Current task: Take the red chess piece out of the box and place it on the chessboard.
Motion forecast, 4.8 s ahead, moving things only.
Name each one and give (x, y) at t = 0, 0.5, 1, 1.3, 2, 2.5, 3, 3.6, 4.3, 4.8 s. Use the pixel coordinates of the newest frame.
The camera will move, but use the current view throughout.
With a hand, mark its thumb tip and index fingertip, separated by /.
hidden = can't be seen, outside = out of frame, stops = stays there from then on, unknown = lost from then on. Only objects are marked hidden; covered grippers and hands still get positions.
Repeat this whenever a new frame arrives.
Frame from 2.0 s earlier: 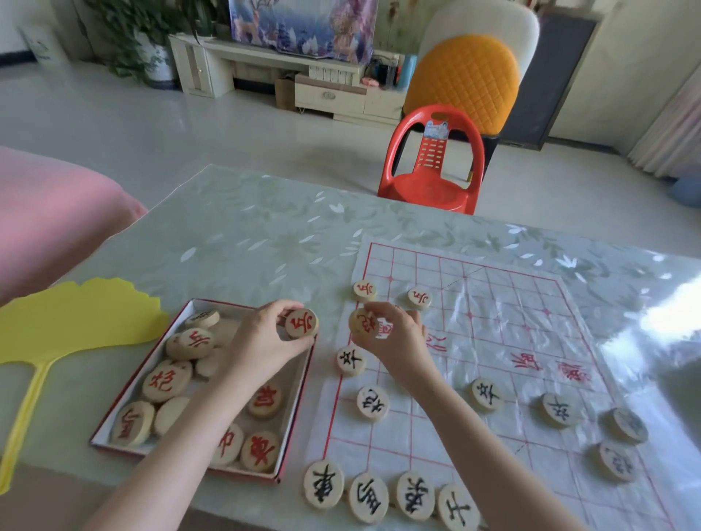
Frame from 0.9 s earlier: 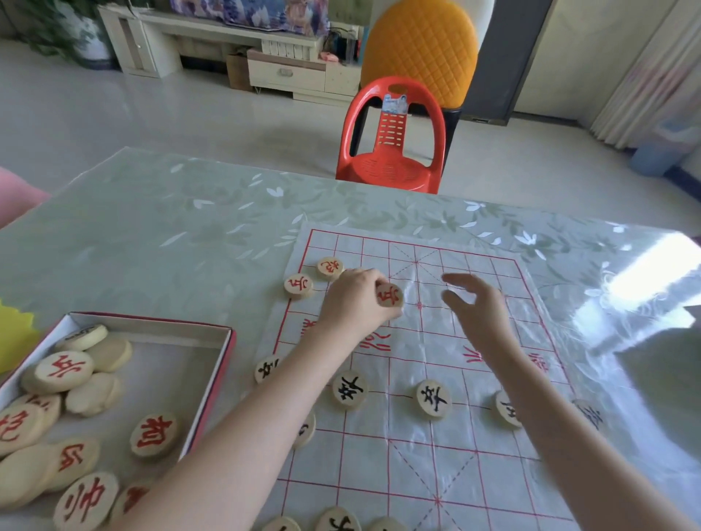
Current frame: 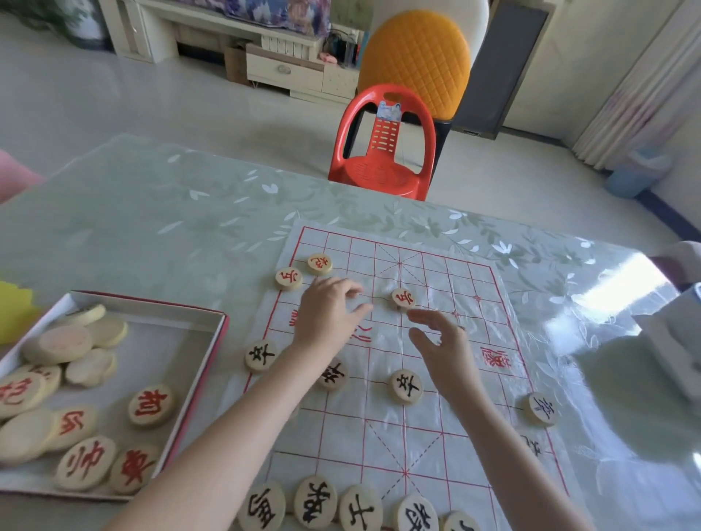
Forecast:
red general chess piece: (85, 462) (85, 462) (85, 462) (81, 463) (109, 399) (273, 362) (418, 326) (456, 290) (417, 257) (404, 238)
red chariot chess piece: (135, 469) (135, 469) (135, 469) (134, 463) (172, 399) (353, 367) (474, 333) (501, 266) (496, 265) (493, 265)
left hand: (373, 303)/(362, 286) (101, 422)/(125, 389) (41, 448)/(62, 401) (85, 450)/(113, 410) (144, 410)/(139, 368) (302, 385)/(293, 333) (435, 346)/(423, 309) (472, 307)/(457, 278) (428, 271)/(414, 246) (417, 240)/(396, 230)
right hand: (412, 327)/(405, 310) (242, 389)/(234, 360) (138, 460)/(155, 426) (136, 455)/(158, 432) (152, 437)/(176, 381) (339, 395)/(349, 354) (460, 351)/(460, 322) (483, 267)/(496, 259) (466, 262)/(471, 248) (445, 273)/(441, 261)

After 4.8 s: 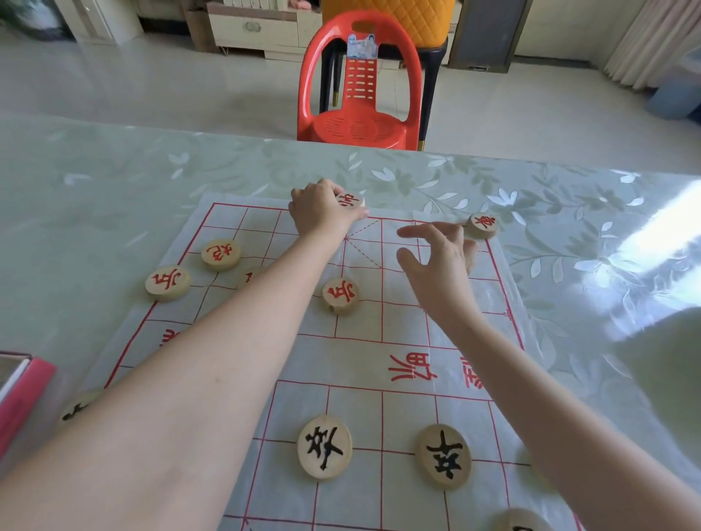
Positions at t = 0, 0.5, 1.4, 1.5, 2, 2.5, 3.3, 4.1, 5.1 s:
red elephant chess piece: outside outside outside outside outside outside (227, 358) (282, 204) (272, 205)
red horse chess piece: outside outside outside outside outside outside (96, 356) (228, 200) (238, 201)
left hand: (369, 203)/(341, 192) (330, 190)/(302, 178) outside outside outside outside (144, 380)/(124, 315) (248, 212)/(231, 184) (45, 314)/(55, 287)
right hand: (404, 247)/(399, 230) (372, 256)/(367, 236) outside outside outside outside (199, 385)/(230, 324) (270, 206)/(289, 188) (146, 299)/(156, 264)

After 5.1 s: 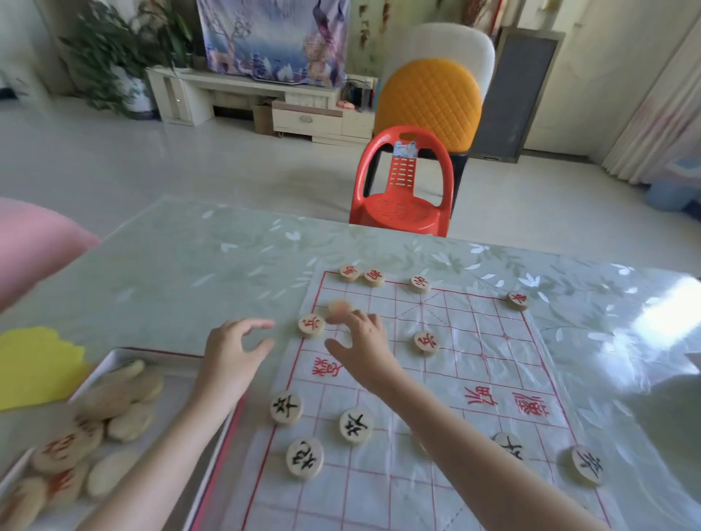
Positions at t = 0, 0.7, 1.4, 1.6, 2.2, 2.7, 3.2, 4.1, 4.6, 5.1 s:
red cannon chess piece: (66, 447) (68, 445) (77, 450) (85, 455) (136, 437) (234, 527) outside outside (499, 369) (507, 332)
black elephant chess piece: (112, 474) (105, 479) (139, 455) (139, 457) (197, 430) outside outside outside stops
left hand: (268, 341)/(273, 325) (55, 491)/(68, 454) (84, 478)/(66, 431) (91, 479)/(86, 437) (163, 456)/(141, 414) outside/(247, 491) outside outside/(443, 523) (520, 390)/(502, 352) (522, 344)/(505, 319)
right hand: (327, 336)/(326, 314) (116, 505)/(111, 451) (137, 467)/(153, 434) (125, 479)/(146, 433) (172, 456)/(198, 406) outside/(347, 498) outside outside (545, 462)/(541, 433) (564, 448)/(539, 410)

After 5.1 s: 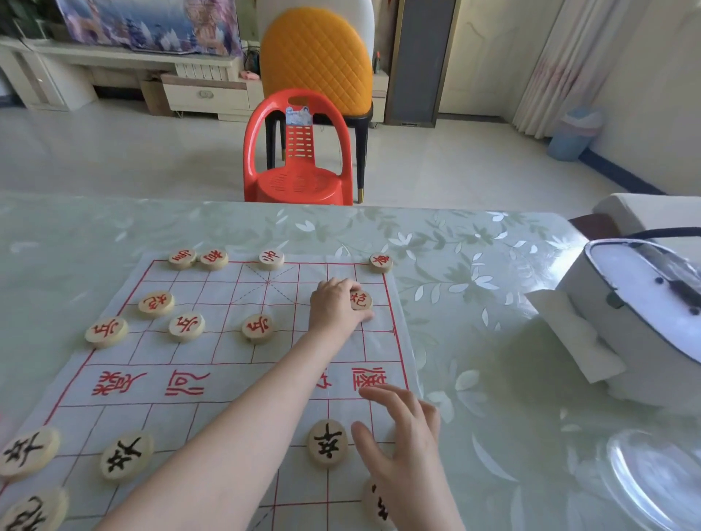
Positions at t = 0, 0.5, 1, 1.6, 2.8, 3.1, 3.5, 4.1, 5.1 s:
red horse chess piece: hidden hidden hidden outside outside outside outside (203, 357) (354, 261)
red chariot chess piece: outside outside outside outside outside outside outside (291, 379) (378, 291)
left hand: (374, 311)/(359, 285) (303, 308)/(294, 285) outside outside outside outside outside (225, 387)/(220, 331) (365, 267)/(348, 251)
right hand: (357, 432)/(351, 387) (335, 426)/(336, 391) outside/(90, 453) outside outside outside outside/(58, 504) (267, 404)/(291, 346) (365, 300)/(380, 272)

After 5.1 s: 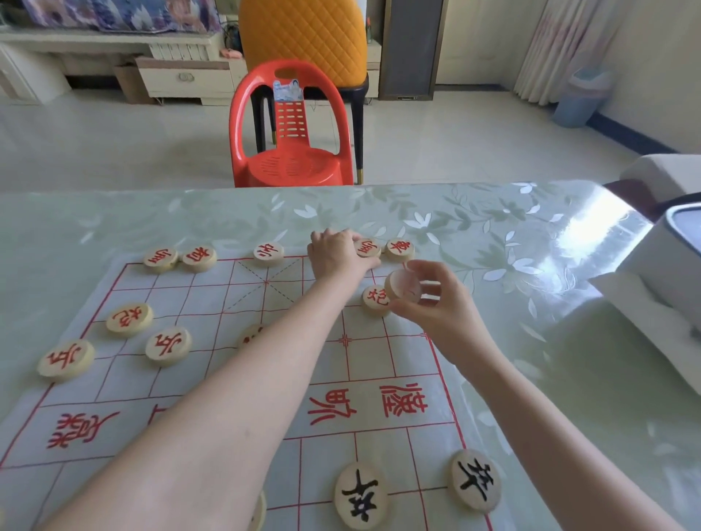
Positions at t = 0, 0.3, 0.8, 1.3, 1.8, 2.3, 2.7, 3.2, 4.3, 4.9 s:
red chariot chess piece: (403, 286) (378, 284) (185, 268) (122, 260) stops
red soldier chess piece: outside outside outside outside outside outside outside outside outside (18, 378)
red advisor chess piece: outside outside outside outside outside outside outside outside outside (182, 293)
left hand: (382, 255)/(359, 237) (351, 246)/(339, 235) (81, 282)/(104, 266) (41, 322)/(63, 301) outside outside outside outside outside (32, 406)/(3, 349)
right hand: (389, 298)/(405, 262) (365, 298)/(379, 259) (174, 283)/(194, 238) (127, 259)/(129, 232) outside outside outside outside outside (156, 316)/(187, 265)

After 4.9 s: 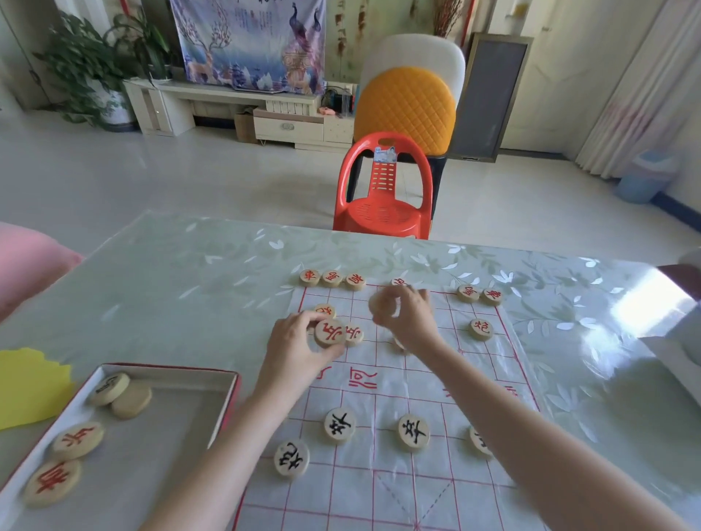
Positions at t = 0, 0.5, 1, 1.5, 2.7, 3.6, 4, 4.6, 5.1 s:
red soldier chess piece: (330, 332) (350, 327) (368, 331) (462, 345) stops
red advisor chess piece: (382, 303) (380, 280) stops
red soldier chess piece: (79, 439) (79, 439) (79, 439) (79, 439) (79, 439) (99, 442) (107, 453) (136, 429) (282, 367)
red advisor chess piece: (131, 399) (131, 399) (131, 399) hidden hidden (126, 411) (148, 435) (186, 406) (346, 354)
left hand: (345, 345)/(328, 316) (364, 336)/(346, 313) (382, 343)/(368, 318) (474, 351)/(459, 327) (151, 427)/(164, 397) (109, 476)/(91, 439) (116, 497)/(100, 450) (147, 454)/(129, 411) (298, 390)/(283, 353)
right hand: (371, 314)/(384, 288) (379, 279)/(383, 273) (403, 292)/(407, 273) (485, 341)/(480, 325) (281, 393)/(275, 365) (123, 428)/(138, 421) (152, 421)/(153, 397) (167, 427)/(186, 379) (334, 368)/(349, 329)

